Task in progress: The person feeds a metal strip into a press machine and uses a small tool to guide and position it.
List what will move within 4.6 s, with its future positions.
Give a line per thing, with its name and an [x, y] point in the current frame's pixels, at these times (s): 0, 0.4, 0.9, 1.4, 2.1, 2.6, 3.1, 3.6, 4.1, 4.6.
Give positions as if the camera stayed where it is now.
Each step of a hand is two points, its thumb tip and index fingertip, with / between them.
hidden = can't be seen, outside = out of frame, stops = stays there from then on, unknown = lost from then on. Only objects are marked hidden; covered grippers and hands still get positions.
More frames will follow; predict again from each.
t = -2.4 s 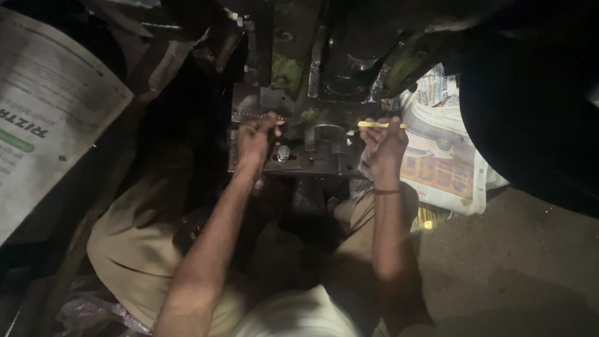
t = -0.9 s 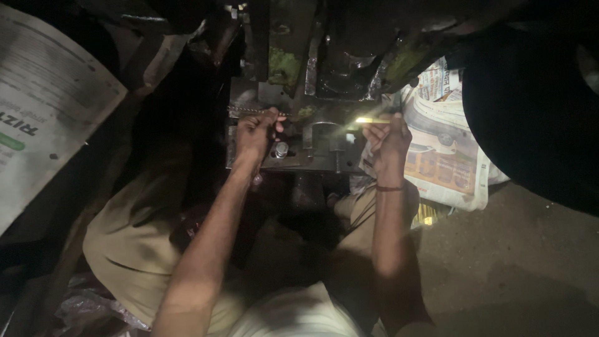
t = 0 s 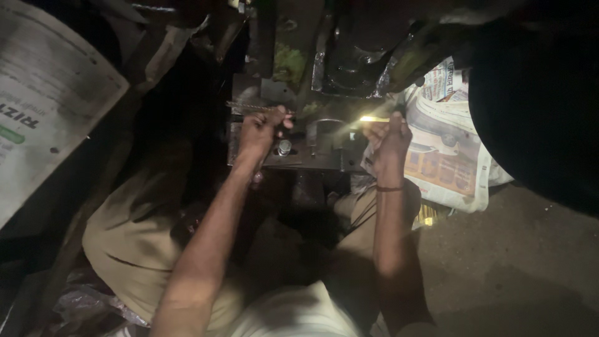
long perforated brass strip: [262, 109] [261, 105] [260, 105] [262, 108] [261, 107] [261, 109] [259, 110] [254, 110] [250, 110] [248, 108]
right hand: [399, 112]/[385, 118] [402, 110]/[386, 113] [400, 110]/[392, 109] [398, 114]/[382, 119] [398, 117]/[381, 120] [396, 117]/[382, 121] [393, 118]/[379, 120] [387, 120]/[381, 118] [384, 118]/[376, 118] [384, 116]/[372, 118]

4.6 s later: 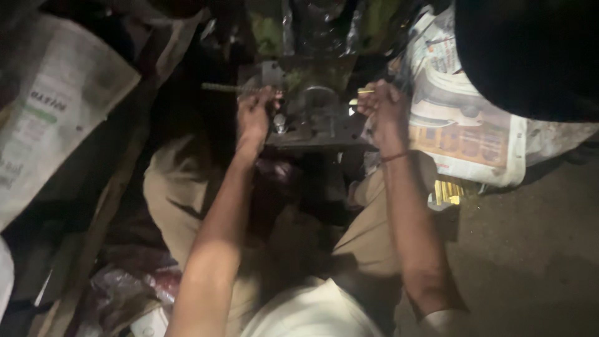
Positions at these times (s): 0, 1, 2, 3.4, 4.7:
long perforated brass strip: [248, 90] [247, 86] [254, 85] [258, 82] [254, 87]
left hand: [269, 88]/[276, 99] [266, 84]/[274, 97] [277, 84]/[283, 91] [283, 87]/[286, 101] [287, 85]/[290, 101]
right hand: [382, 81]/[372, 85] [377, 82]/[376, 87] [373, 78]/[367, 89] [373, 80]/[368, 90] [367, 88]/[364, 92]

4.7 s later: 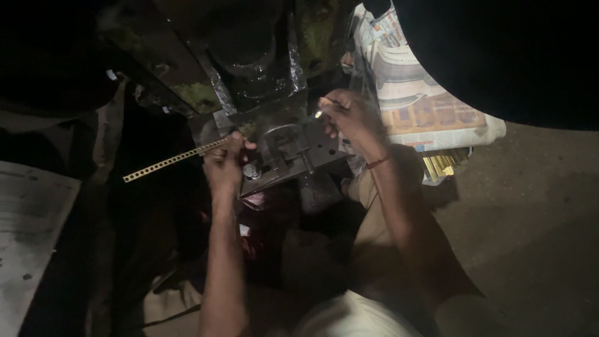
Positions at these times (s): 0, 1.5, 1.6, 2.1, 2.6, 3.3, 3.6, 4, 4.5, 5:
long perforated brass strip: [206, 148] [198, 151] [199, 150] [199, 150] [198, 151] [197, 150] [195, 149] [195, 150] [192, 152] [190, 153]
right hand: [320, 103]/[318, 108] [320, 107]/[317, 108] [318, 106]/[314, 108] [320, 108]/[317, 111] [317, 111]/[316, 113] [315, 110]/[317, 113] [315, 110]/[318, 112] [314, 111]/[312, 109] [317, 113]/[319, 101] [312, 114]/[316, 107]

